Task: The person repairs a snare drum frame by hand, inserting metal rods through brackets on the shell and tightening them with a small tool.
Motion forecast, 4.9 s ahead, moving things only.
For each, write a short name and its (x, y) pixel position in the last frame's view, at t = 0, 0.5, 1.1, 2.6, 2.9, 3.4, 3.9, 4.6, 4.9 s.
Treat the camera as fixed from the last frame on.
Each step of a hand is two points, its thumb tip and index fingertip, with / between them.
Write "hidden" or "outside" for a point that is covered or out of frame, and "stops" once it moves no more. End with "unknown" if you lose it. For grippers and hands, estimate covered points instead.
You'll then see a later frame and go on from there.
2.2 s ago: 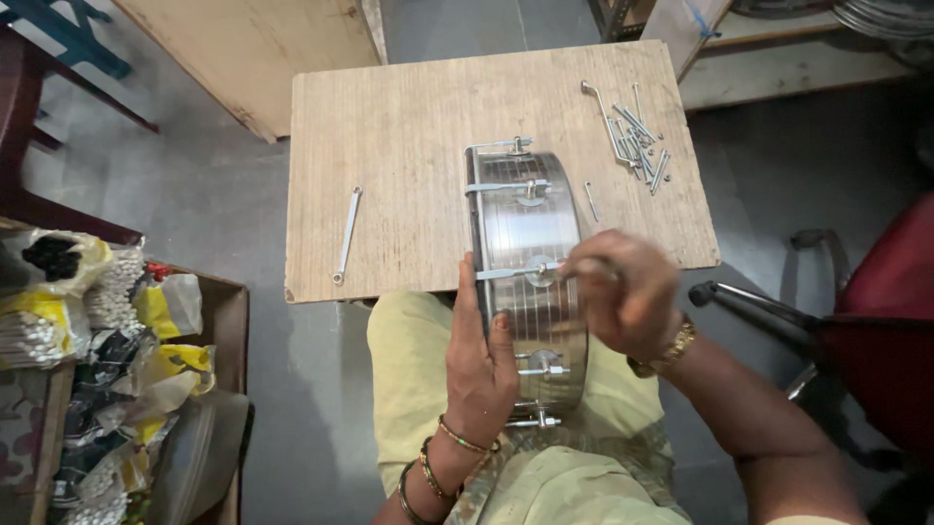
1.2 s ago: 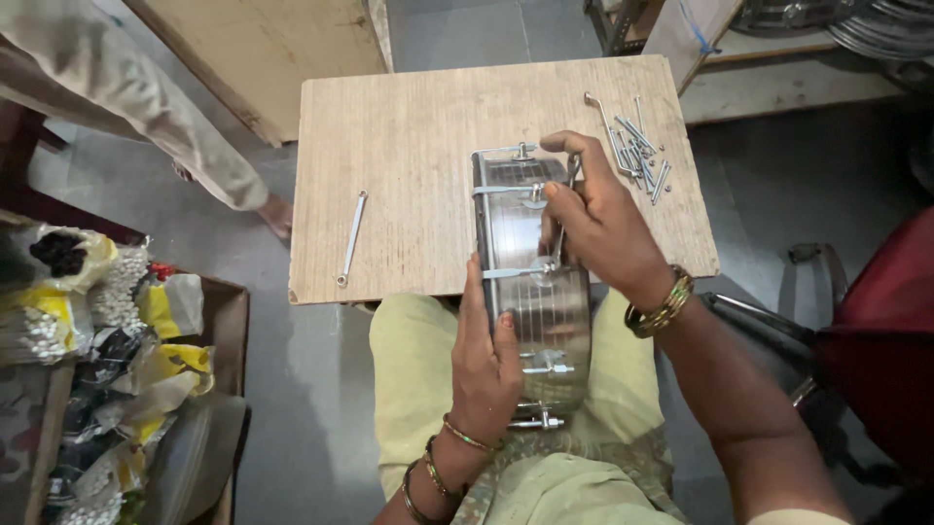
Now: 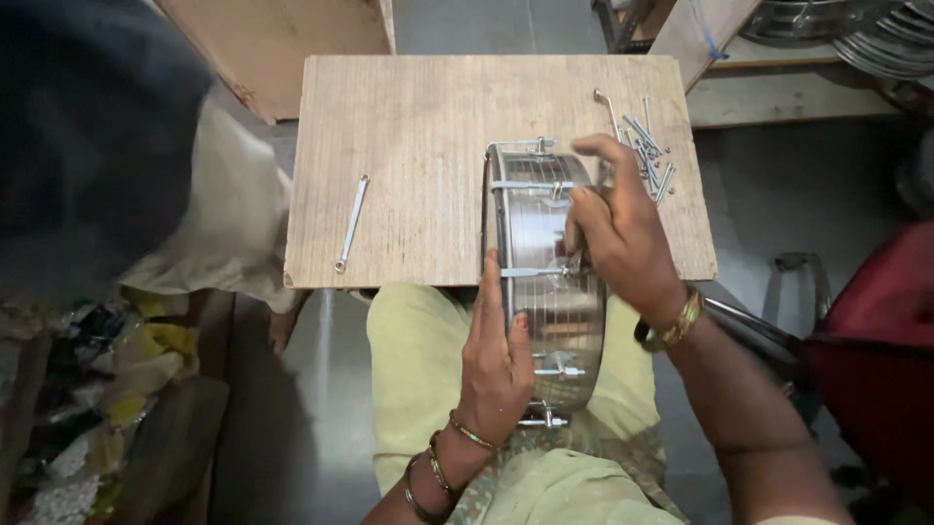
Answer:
steel drum with tension brackets: (544, 283) (543, 279) (546, 281) (540, 285) (540, 282) (538, 288) (541, 284) (548, 298) (545, 322)
steel open-ended spanner: (591, 216) (614, 240) (618, 274) (628, 255) (596, 229) (595, 277) (638, 249) (601, 221) (595, 258)
left hand: (516, 318)/(487, 255) (519, 322)/(489, 260) (533, 324)/(501, 265) (519, 323)/(484, 262) (522, 324)/(489, 263) (517, 327)/(481, 266) (523, 328)/(489, 268) (525, 323)/(492, 262) (521, 282)/(471, 225)
right hand: (575, 191)/(575, 149) (608, 222)/(624, 184) (619, 261)/(646, 243) (620, 234)/(639, 210) (586, 207)/(586, 166) (565, 272)/(596, 248) (629, 231)/(646, 204) (590, 197)/(591, 155) (582, 242)/(586, 193)

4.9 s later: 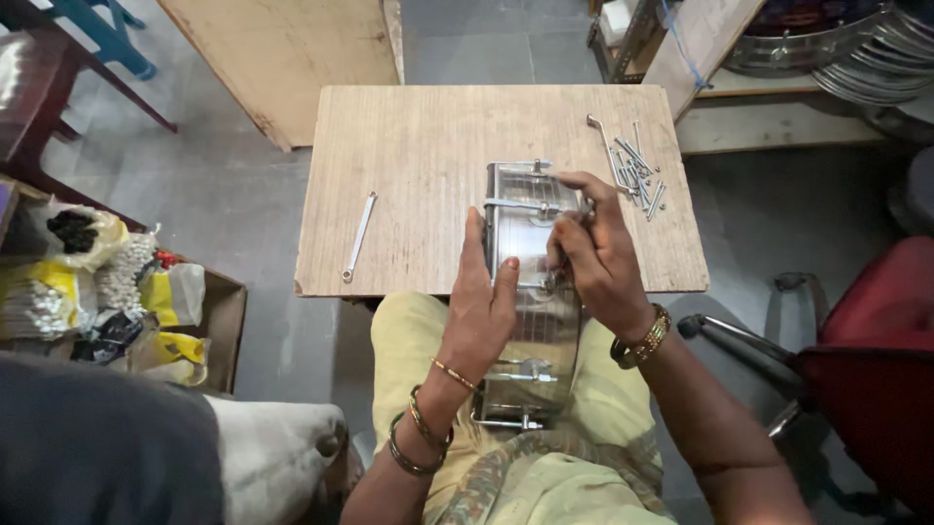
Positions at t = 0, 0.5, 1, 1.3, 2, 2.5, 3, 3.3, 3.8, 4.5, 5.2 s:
steel drum with tension brackets: (534, 296) (533, 298) (535, 281) (540, 281) (541, 252) (561, 231) (560, 231) (551, 222) (546, 217) (547, 228) (550, 229)
steel open-ended spanner: (575, 233) (646, 254) hidden hidden hidden hidden (672, 244) (657, 249) (617, 204) (620, 218) (621, 227)
left hand: (512, 259)/(469, 211) (487, 276)/(461, 231) (478, 279)/(456, 232) (480, 280)/(458, 229) (498, 281)/(467, 232) (543, 263)/(513, 213) (532, 227)/(493, 184) (519, 213)/(483, 171) (515, 220)/(486, 189) (526, 228)/(496, 230) (526, 231)/(456, 192)
right hand: (564, 219)/(566, 177) (661, 228)/(645, 224) (555, 280)/(543, 286) (555, 279)/(543, 283) (538, 233)/(533, 237) (623, 216)/(626, 216) (697, 218)/(701, 194) (682, 224)/(687, 211) (631, 196)/(651, 183) (625, 214)/(640, 206) (629, 223)/(647, 215)

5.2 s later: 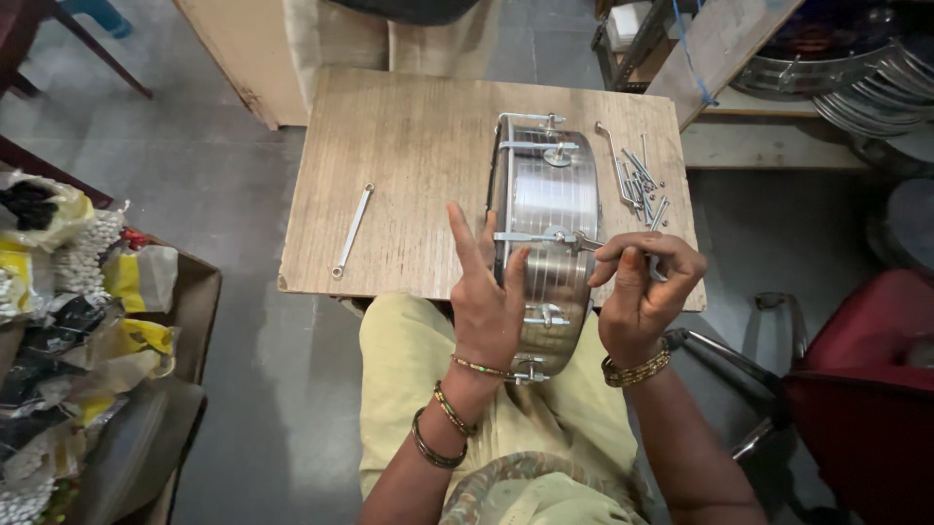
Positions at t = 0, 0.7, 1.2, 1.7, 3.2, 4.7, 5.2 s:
steel open-ended spanner: (619, 254) (635, 263) (602, 214) (618, 299) (621, 312) (626, 251) (613, 293)
left hand: (519, 251)/(447, 206) (518, 255)/(494, 208) (521, 268)/(493, 221) (532, 283)/(507, 235) stops
right hand: (627, 251)/(646, 244) (649, 264)/(674, 256) (613, 171)/(615, 157) (615, 294)/(634, 294) (622, 301)/(651, 304) (622, 230)/(637, 206) (612, 289)/(629, 279)

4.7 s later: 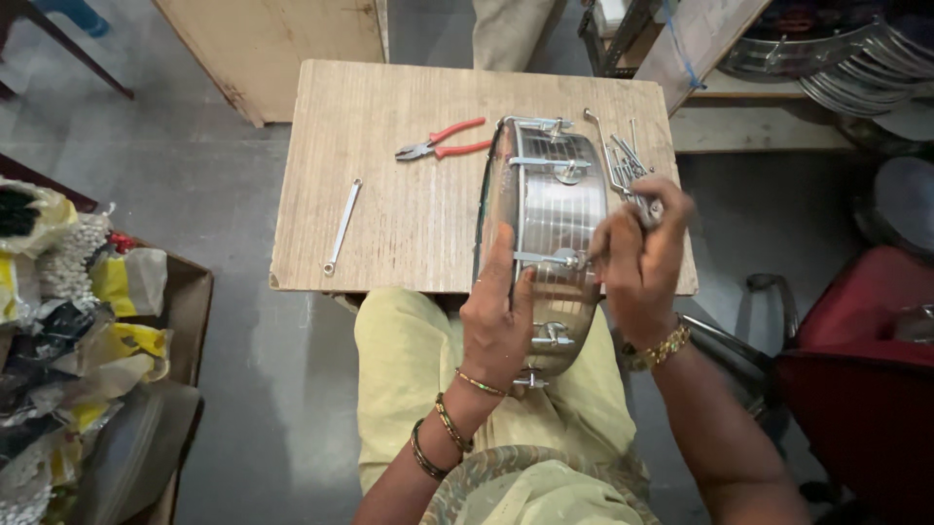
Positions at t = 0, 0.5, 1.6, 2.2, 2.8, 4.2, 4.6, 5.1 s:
steel open-ended spanner: (622, 236) (610, 279) (601, 212) (605, 209) (622, 220) (627, 263) (645, 208) (621, 237)
right hand: (617, 215)/(632, 191) (609, 275)/(626, 264) (606, 174)/(603, 148) (604, 173)/(600, 152) (620, 202)/(635, 173) (626, 248)/(649, 244) (643, 190)/(659, 162) (612, 217)/(632, 199)

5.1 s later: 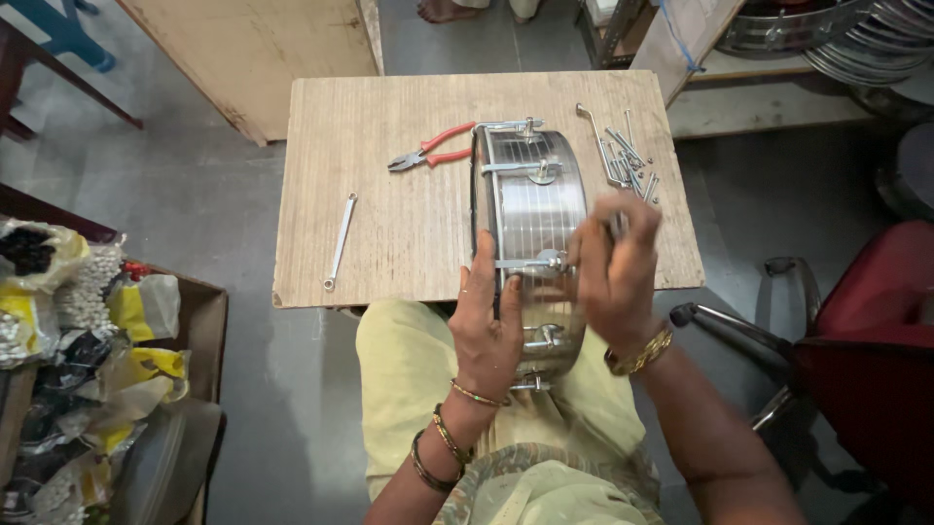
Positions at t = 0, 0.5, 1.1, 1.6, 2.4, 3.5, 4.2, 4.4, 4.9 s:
steel drum with tension brackets: (531, 257) (531, 267) (533, 260) (531, 264) (535, 264) (521, 284) (517, 291) (524, 293) (529, 289)
steel open-ended spanner: (595, 244) (605, 274) (635, 245) (585, 234) (584, 267) (559, 190) (587, 206) (596, 216) (606, 219)
left hand: (514, 281)/(487, 236) (512, 283)/(485, 239) (512, 280)/(485, 236) (508, 286)/(481, 238) (506, 279)/(476, 232) (500, 274)/(467, 232) (522, 292)/(493, 244) (528, 301)/(501, 254) (537, 300)/(516, 252)
right hand: (586, 224)/(603, 205) (598, 262)/(618, 250) (645, 224)/(663, 210) (581, 212)/(591, 187) (574, 255)/(590, 249) (540, 159)/(539, 142) (575, 176)/(577, 153) (586, 185)/(588, 163) (597, 191)/(596, 171)

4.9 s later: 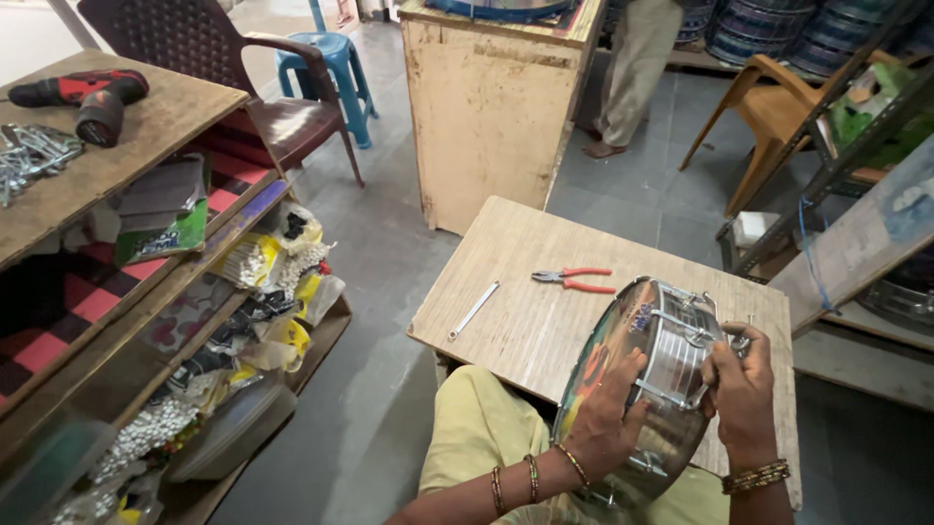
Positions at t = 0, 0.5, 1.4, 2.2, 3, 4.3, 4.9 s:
steel drum with tension brackets: (639, 391) (640, 393) (663, 396) (668, 388) (667, 389) (641, 385) (609, 393)
steel open-ended spanner: (721, 370) (713, 371) (715, 375) (749, 411) (724, 407) (770, 397) hidden
left hand: (642, 404)/(639, 357) (641, 404)/(637, 359) (673, 359)/(661, 306) (661, 361)/(654, 307) (657, 360)/(645, 309) (607, 380)/(595, 329) (564, 385)/(550, 344)
right hand: (719, 344)/(722, 330) (713, 345)/(717, 330) (707, 352)/(710, 335) (749, 397)/(771, 381) (718, 397)/(735, 383) (797, 381)/(811, 368) (659, 371)/(652, 374)

